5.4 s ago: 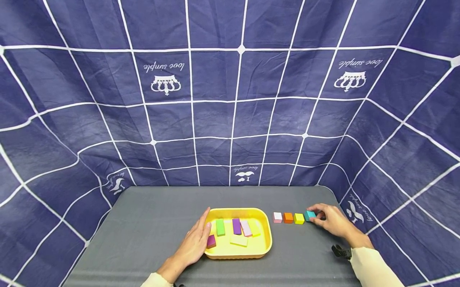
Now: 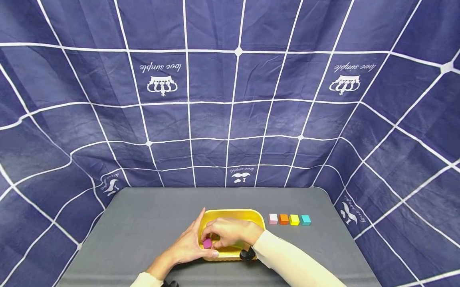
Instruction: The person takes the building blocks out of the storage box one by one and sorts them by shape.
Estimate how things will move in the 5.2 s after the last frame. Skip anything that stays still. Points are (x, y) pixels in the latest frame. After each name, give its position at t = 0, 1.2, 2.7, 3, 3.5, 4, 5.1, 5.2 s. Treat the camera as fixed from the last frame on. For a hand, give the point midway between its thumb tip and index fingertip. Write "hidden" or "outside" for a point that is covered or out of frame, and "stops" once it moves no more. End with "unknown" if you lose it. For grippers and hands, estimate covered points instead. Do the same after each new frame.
magenta cube block: (207, 243) (211, 241) (230, 226) (235, 224) (245, 219) (254, 216) (272, 212) (274, 212)
right hand: (203, 249) (205, 245) (228, 230) (232, 227) (242, 222) (251, 219) (269, 215) (272, 215)

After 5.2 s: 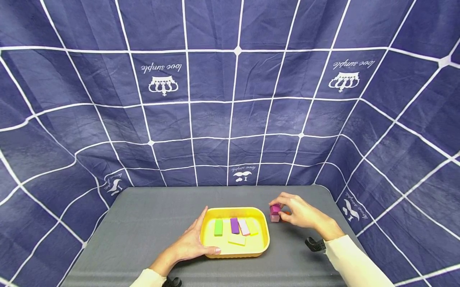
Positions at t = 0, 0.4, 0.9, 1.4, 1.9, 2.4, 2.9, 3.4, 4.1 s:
magenta cube block: (275, 210) (284, 210) (294, 209) (305, 209) (313, 210) (316, 213) (317, 215) stops
right hand: (273, 212) (282, 212) (294, 211) (305, 211) (314, 212) (318, 215) (318, 219) (317, 220) (312, 213)

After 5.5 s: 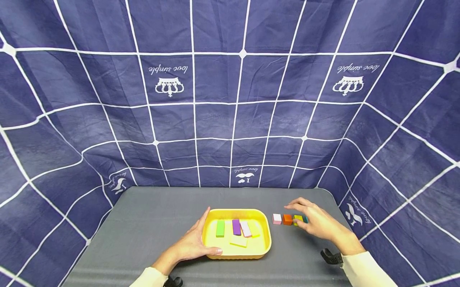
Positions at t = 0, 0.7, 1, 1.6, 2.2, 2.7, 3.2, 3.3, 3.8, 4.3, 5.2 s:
pale yellow rectangular block: (239, 242) (239, 242) (239, 242) (239, 242) (239, 242) (238, 241) (236, 241) (236, 241) (235, 241) (236, 237) (242, 230)
right hand: (289, 217) (265, 222) (253, 224) (235, 234) (234, 246) (234, 246) (232, 246) (231, 247) (231, 245) (231, 241) (237, 235)

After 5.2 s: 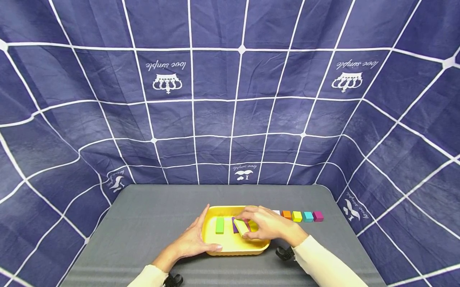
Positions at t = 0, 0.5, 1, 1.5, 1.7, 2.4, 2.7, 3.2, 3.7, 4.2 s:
pale yellow rectangular block: (242, 227) (247, 225) (254, 224) (262, 223) (266, 222) (273, 225) (276, 226) (279, 231) (279, 234) (279, 235)
right hand: (236, 232) (243, 229) (249, 228) (257, 226) (260, 226) (268, 226) (271, 228) (275, 234) (275, 239) (275, 239)

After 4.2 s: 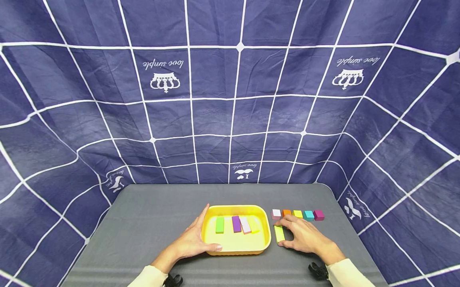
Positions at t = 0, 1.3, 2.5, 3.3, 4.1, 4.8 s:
right hand: (275, 239) (266, 223) (231, 228) (230, 235) stops

